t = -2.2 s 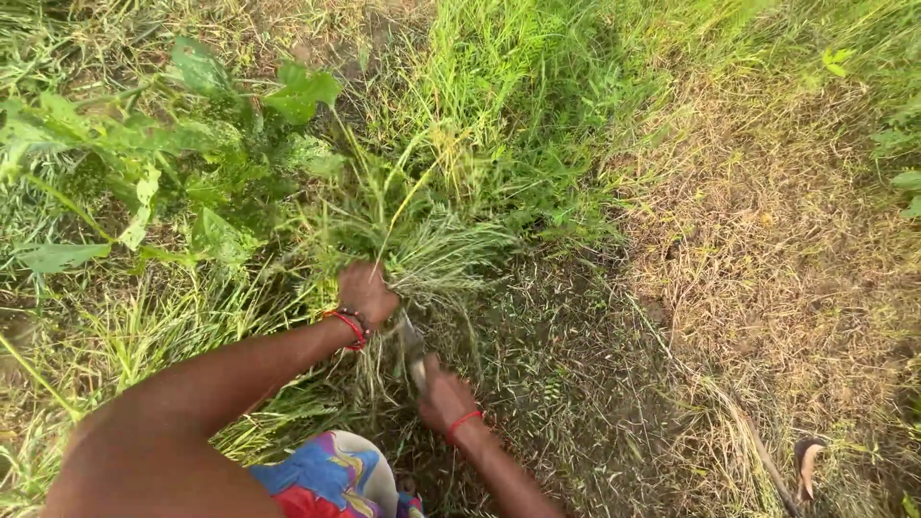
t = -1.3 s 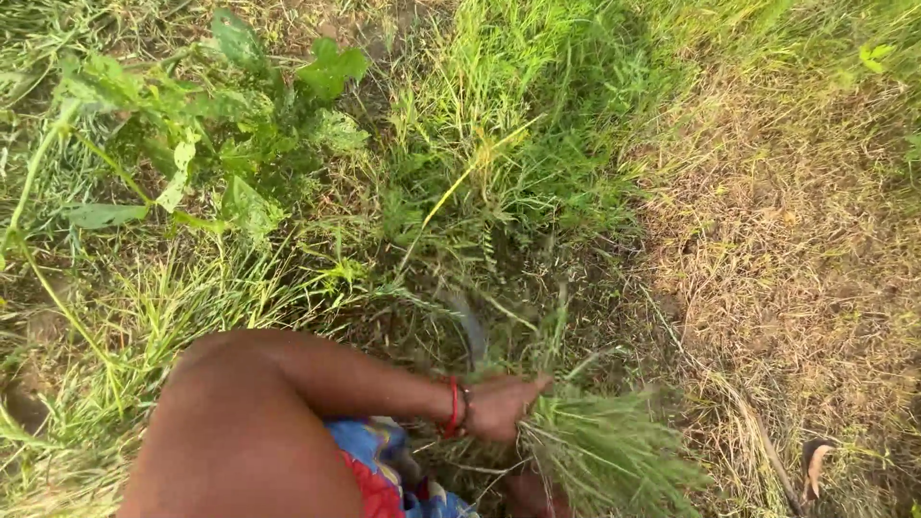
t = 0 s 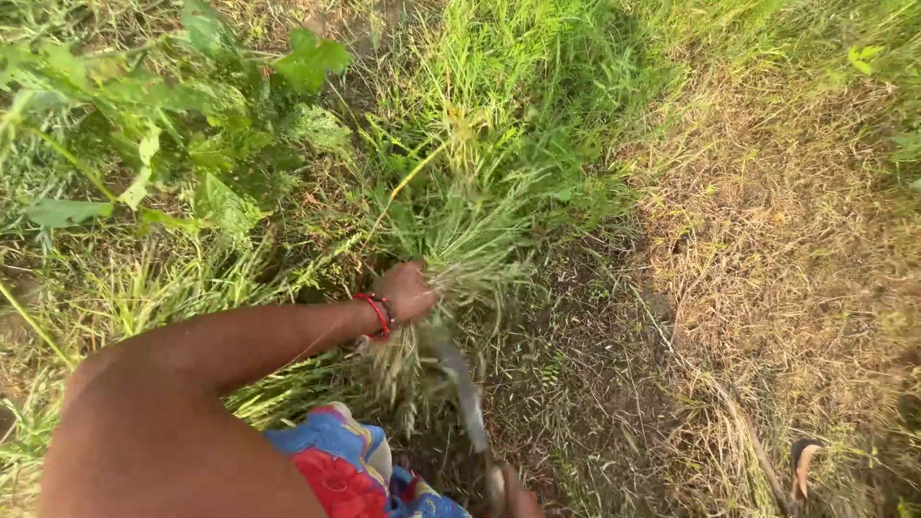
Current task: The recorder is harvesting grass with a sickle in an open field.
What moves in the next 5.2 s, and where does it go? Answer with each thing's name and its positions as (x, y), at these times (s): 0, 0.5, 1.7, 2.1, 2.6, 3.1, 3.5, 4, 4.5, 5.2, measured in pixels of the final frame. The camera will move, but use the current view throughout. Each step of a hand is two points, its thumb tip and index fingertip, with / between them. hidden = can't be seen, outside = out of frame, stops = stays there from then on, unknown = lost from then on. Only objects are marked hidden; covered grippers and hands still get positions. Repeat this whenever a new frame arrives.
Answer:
sickle with a pale handle: (451, 324) (477, 307) (505, 417) (445, 357) (415, 281) (438, 382) (473, 307) (430, 274) (407, 246) (521, 314)
bundle of green grass: (458, 270) (502, 367) (556, 348) (434, 312) (435, 236) (459, 277) (541, 383) (421, 231) (456, 197) (559, 405)
left hand: (440, 306)/(434, 292) (441, 367)/(438, 354) (499, 360)/(511, 310) (372, 323)/(368, 314) (402, 241)/(394, 221) (423, 297)/(424, 286) (470, 366)/(469, 359) (374, 216)/(372, 204) (413, 202)/(419, 183) (499, 374)/(508, 371)

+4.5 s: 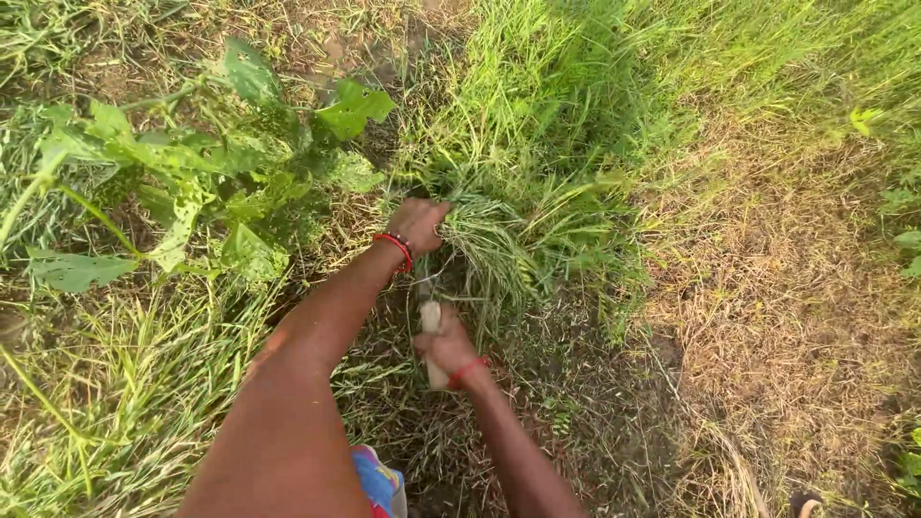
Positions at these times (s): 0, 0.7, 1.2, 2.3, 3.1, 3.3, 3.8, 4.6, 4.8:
sickle with a pale handle: (426, 288) (523, 350) (515, 341) (495, 327) (488, 292) (473, 337) (472, 301) (553, 370) (566, 433)
bundle of green grass: (475, 237) (570, 455) (498, 287) (611, 365) (522, 356) (477, 289) (503, 236) (551, 426) (529, 379)
left hand: (432, 241)/(438, 221) (511, 421)/(519, 417) (465, 284)/(448, 266) (561, 389)/(558, 354) (468, 352)/(465, 337) (432, 279)/(429, 272) (450, 240)/(464, 207) (480, 417)/(512, 387) (467, 390)/(487, 352)
right hand: (424, 346)/(432, 316) (503, 456)/(500, 438) (514, 384)/(524, 361) (510, 459)/(510, 461) (481, 408)/(477, 409) (461, 362)/(469, 355) (468, 363)/(483, 334) (549, 490)/(560, 474) (560, 495)/(574, 464)

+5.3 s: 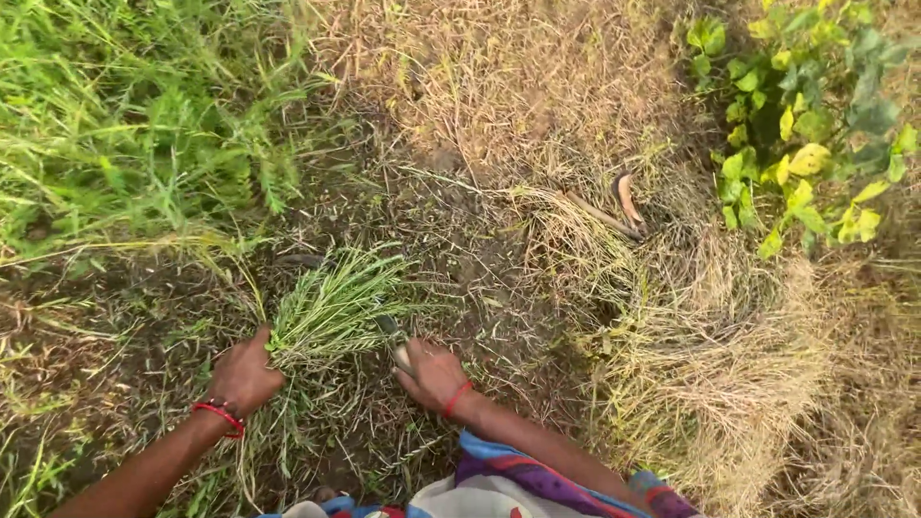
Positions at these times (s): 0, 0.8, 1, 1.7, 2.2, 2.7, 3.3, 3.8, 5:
sickle with a pale handle: (389, 327) (297, 271) (281, 271) (303, 264) (312, 258) (108, 256) (183, 230) (138, 247) outside
bundle of green grass: (324, 314) (328, 320) (318, 319) (322, 321) (333, 319) (162, 273) (151, 263) (167, 262) outside
left hand: (263, 379)/(262, 323) (268, 393)/(264, 335) (254, 397)/(256, 338) (253, 389)/(267, 333) (277, 388)/(281, 331) (132, 341)/(98, 297) (130, 346)/(75, 292) (99, 334)/(80, 281) (37, 357)/outside
right hand: (397, 373)/(411, 354) (374, 360)/(383, 338) (370, 326)/(367, 307) (367, 301)/(363, 286) (386, 305)/(369, 293) (255, 297)/(251, 260) (307, 300)/(313, 282) (266, 295)/(289, 277) (176, 296)/(185, 270)

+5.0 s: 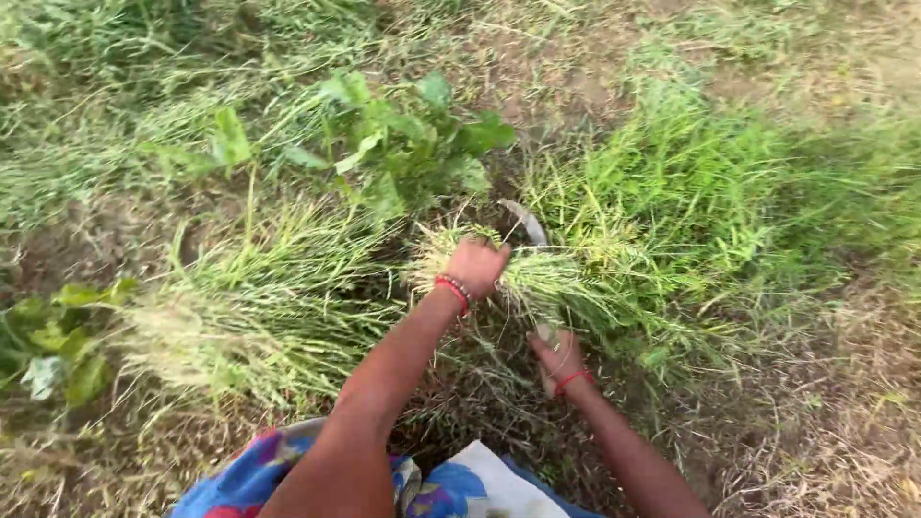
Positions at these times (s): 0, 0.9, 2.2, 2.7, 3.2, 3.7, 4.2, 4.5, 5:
sickle with a pale handle: (534, 235) (542, 288) (772, 496) (660, 426) (634, 425) (618, 453) (626, 424) outside (749, 450)
bundle of green grass: (515, 270) (376, 292) (467, 313) stops
small bunch of green grass: hidden hidden hidden hidden (531, 344) (523, 351) (601, 356) (722, 416) (638, 400)
left hand: (490, 292)/(501, 250) (350, 312)/(354, 279) (558, 438)/(564, 409) (587, 413)/(562, 399) (526, 380)/(527, 368) (510, 381)/(508, 372) (572, 371)/(570, 368) (679, 435)/(672, 431) (621, 429)/(611, 420)
right hand: (529, 337)/(543, 334) (528, 340)/(543, 329) outside (677, 457)/(682, 464) (643, 468)/(638, 446) (638, 514)/(631, 488) (653, 492)/(645, 466) outside outside/(751, 504)

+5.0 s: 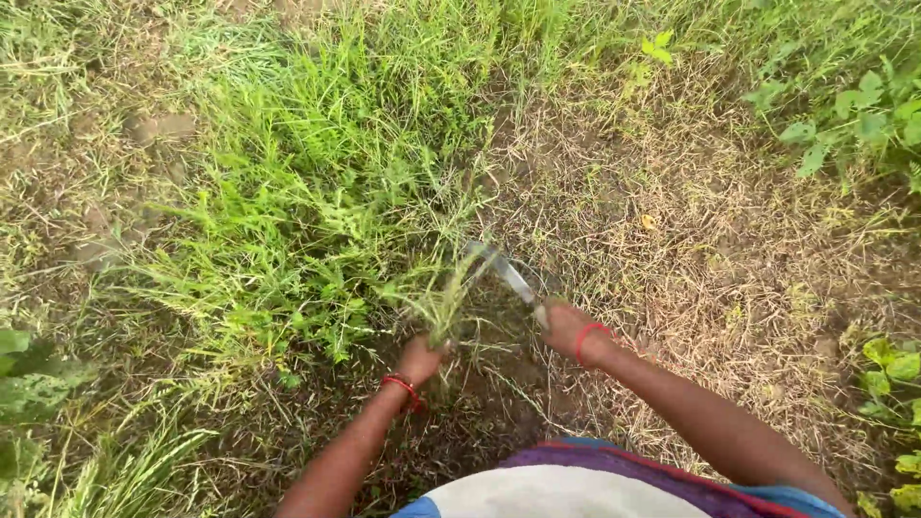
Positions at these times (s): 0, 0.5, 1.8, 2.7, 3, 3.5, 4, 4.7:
sickle with a pale handle: (514, 281) (460, 272) (474, 288) (518, 352) (509, 289) (441, 299) (460, 323) (469, 281)
small bunch of green grass: (443, 309) (387, 263) (367, 239) (353, 241) (356, 246) (362, 246) (365, 265) (337, 268)
left hand: (447, 345)/(442, 341) (420, 302)/(413, 308) (392, 268)/(390, 279) (378, 268)/(388, 284) (376, 276)/(390, 290) (380, 280)/(375, 303) (381, 298)/(394, 318) (365, 296)/(364, 293)
right hand: (552, 331)/(546, 316) (490, 305)/(490, 298) (502, 325)/(509, 324) (556, 387)/(550, 366) (538, 330)/(544, 329) (484, 335)/(481, 325) (504, 364)/(501, 352) (503, 331)/(499, 311)

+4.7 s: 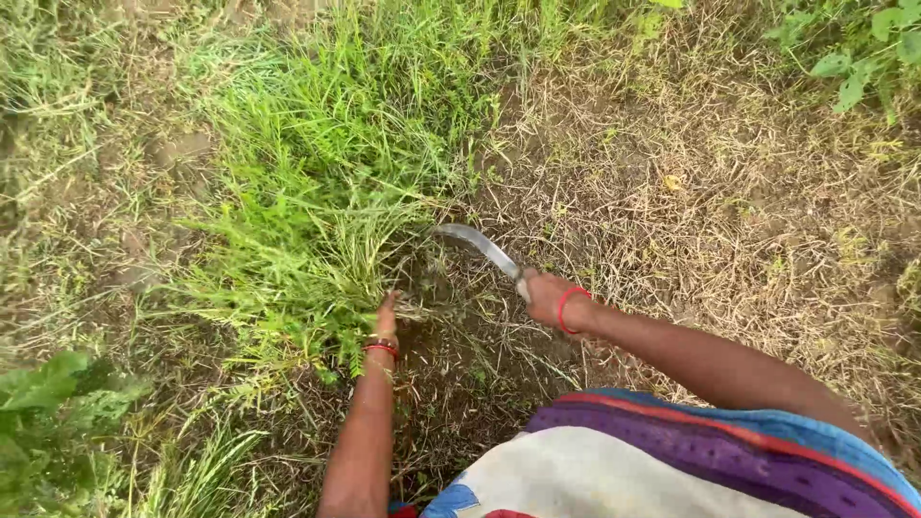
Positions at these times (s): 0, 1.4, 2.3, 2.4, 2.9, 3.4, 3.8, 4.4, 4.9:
sickle with a pale handle: (497, 256) (528, 298) (472, 325) (471, 329) (559, 350) (506, 309) (473, 317) (497, 366) (494, 309)
small bunch of green grass: (364, 262) (575, 321) (427, 275) (420, 275) (483, 236) (449, 308) (419, 290) (435, 281) (549, 308)
left hand: (394, 287)/(393, 284) (549, 365)/(543, 364) (453, 308)/(415, 304) (448, 306)/(419, 307) (510, 281)/(512, 286) (449, 349)/(441, 347) (422, 331)/(410, 338) (441, 319)/(437, 329) (527, 357)/(518, 358)
right hand: (537, 304)/(530, 284) (565, 345)/(568, 328) (511, 352)/(508, 336) (519, 361)/(510, 341) (606, 393)/(604, 381) (538, 347)/(537, 336) (529, 357)/(516, 343) (545, 398)/(532, 379) (548, 380)/(549, 367)

